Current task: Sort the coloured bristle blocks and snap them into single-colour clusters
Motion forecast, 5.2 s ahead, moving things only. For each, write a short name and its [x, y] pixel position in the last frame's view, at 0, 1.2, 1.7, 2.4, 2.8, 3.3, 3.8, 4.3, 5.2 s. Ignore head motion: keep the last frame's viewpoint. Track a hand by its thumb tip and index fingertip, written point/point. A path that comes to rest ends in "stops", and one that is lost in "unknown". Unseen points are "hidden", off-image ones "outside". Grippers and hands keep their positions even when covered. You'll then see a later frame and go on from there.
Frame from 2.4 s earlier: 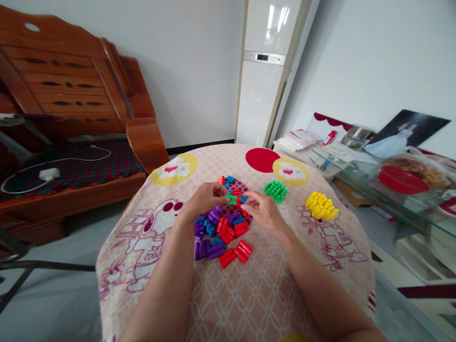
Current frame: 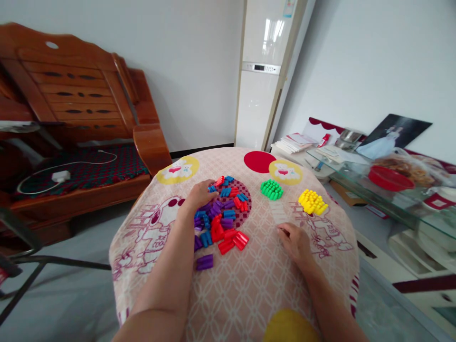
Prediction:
red bristle block: [220, 181] hidden hidden [279, 231] [281, 226] [284, 228] [290, 232] [291, 213] [288, 208]
right hand: [280, 229]/[276, 230] [282, 228]/[277, 226] [280, 227]/[278, 225] [283, 227]/[279, 229] [285, 229]/[281, 225] [286, 229]/[286, 224] [287, 231]/[291, 219] [292, 215]/[290, 207] [288, 206]/[287, 205]

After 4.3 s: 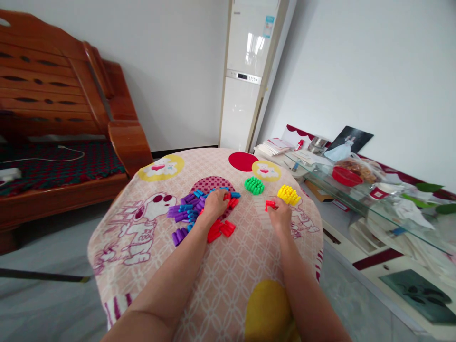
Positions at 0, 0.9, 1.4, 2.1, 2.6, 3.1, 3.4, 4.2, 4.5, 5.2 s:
red bristle block: hidden [227, 194] [227, 195] [254, 200] [274, 195] [272, 201] hidden hidden hidden hidden
red bristle block: hidden hidden hidden hidden hidden [224, 205] [226, 201] [273, 193] [276, 200] hidden
left hand: [226, 199]/[228, 198] [228, 199]/[226, 194] [227, 198]/[226, 191] [254, 206]/[257, 197] [236, 195]/[240, 188] [221, 201]/[225, 199] [224, 204]/[226, 202] [238, 196]/[239, 192] [227, 194]/[229, 191] [229, 227]/[234, 226]
right hand: [271, 207]/[270, 201] [268, 200]/[267, 200] [272, 198]/[269, 201] [260, 199]/[258, 201] [278, 196]/[276, 195] [274, 199]/[272, 201] [278, 196]/[276, 198] [276, 194]/[274, 192] [280, 199]/[280, 198] [283, 196]/[281, 194]

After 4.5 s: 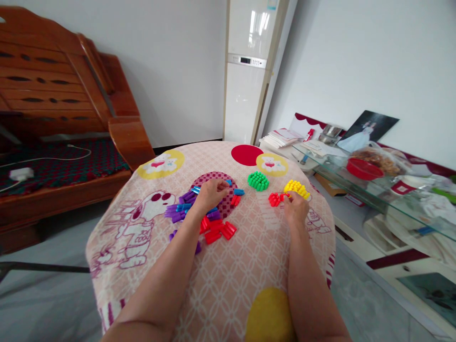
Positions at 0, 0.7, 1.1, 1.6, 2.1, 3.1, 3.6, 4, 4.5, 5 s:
red bristle block: [229, 230] [231, 227] [240, 198] [249, 202] [246, 203] [286, 199] [279, 205] hidden hidden hidden
red bristle block: hidden hidden hidden hidden hidden hidden [216, 226] [217, 226] [235, 205] [247, 199]
left hand: [228, 191]/[230, 188] [230, 227]/[235, 226] [243, 203]/[246, 201] [247, 200]/[247, 197] [244, 201]/[248, 196] [241, 196]/[248, 191] [222, 185]/[224, 181] [216, 182]/[218, 178] [220, 185]/[223, 181] [246, 202]/[249, 198]
right hand: [286, 196]/[287, 195] [290, 193]/[288, 190] [247, 202]/[241, 195] [252, 199]/[253, 198] [247, 208]/[247, 200] [283, 203]/[288, 202] [280, 200]/[288, 202] [223, 228]/[220, 224] [239, 208]/[238, 210] [249, 199]/[249, 195]

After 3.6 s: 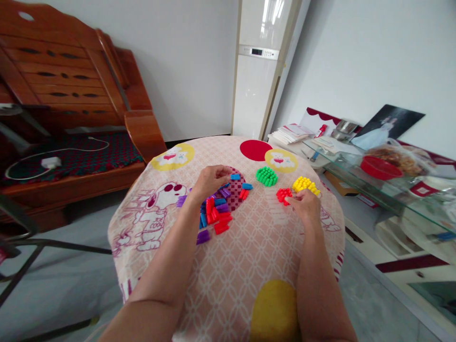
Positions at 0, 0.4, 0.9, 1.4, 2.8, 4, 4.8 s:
red bristle block: [224, 218] [225, 218] [243, 198] [255, 193] [285, 195] hidden hidden
red bristle block: [210, 206] [210, 206] [210, 206] [210, 206] [207, 211] [278, 192] hidden
left hand: [230, 179]/[232, 175] [225, 176]/[226, 172] [229, 178]/[232, 175] [254, 196]/[257, 193] [211, 207]/[219, 201] [251, 191]/[256, 186] [223, 172]/[224, 168]
right hand: [287, 196]/[296, 198] [231, 220]/[228, 216] [247, 202]/[246, 203] [257, 193]/[257, 189] [287, 191]/[285, 192] [274, 193]/[273, 187] [222, 226]/[220, 222]

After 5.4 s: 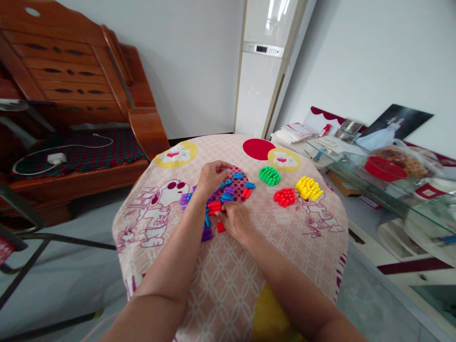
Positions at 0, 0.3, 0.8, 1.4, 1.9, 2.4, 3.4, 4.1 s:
red bristle block: [214, 207] [213, 207] [243, 189] [271, 179] [282, 188] hidden hidden hidden
red bristle block: [220, 226] [220, 226] [220, 226] [220, 226] [220, 226] [220, 226] [265, 192] [273, 194]
left hand: [231, 172]/[232, 169] [236, 173]/[235, 171] [244, 190]/[246, 185] [271, 184]/[276, 181] [278, 186]/[285, 188] [240, 170]/[245, 166] [200, 172]/[201, 170] [199, 172]/[200, 170]
right hand: [217, 212]/[220, 213] [215, 213]/[217, 210] [242, 195]/[242, 195] [245, 200]/[240, 200] [257, 194]/[252, 195] [262, 190]/[259, 196] [268, 193]/[266, 191] [276, 184]/[275, 186]

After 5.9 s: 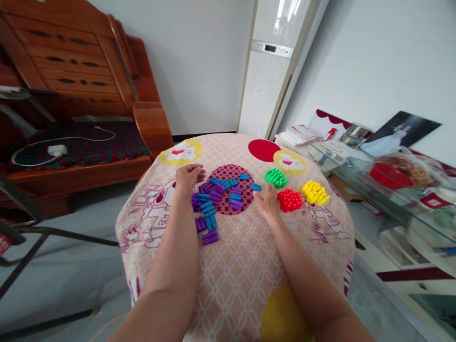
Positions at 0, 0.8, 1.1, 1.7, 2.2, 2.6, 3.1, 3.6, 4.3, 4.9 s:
blue bristle block: [256, 187] [253, 191] [254, 202] [319, 224] [322, 217] stops
left hand: [200, 170]/[203, 168] [200, 170]/[202, 168] [202, 169]/[204, 168] [218, 157]/[220, 155] [223, 178]/[225, 175] [200, 193]/[204, 188] [210, 197]/[218, 191] [219, 209]/[227, 198] [235, 204]/[235, 196] [231, 217]/[234, 209]
right hand: [254, 192]/[265, 182] [253, 196]/[250, 188] [259, 208]/[257, 205] [324, 229]/[322, 227] [320, 219]/[318, 213] [323, 222]/[322, 213] [323, 222]/[318, 215] [324, 223]/[319, 215] [328, 224]/[323, 216] [327, 223]/[323, 215]

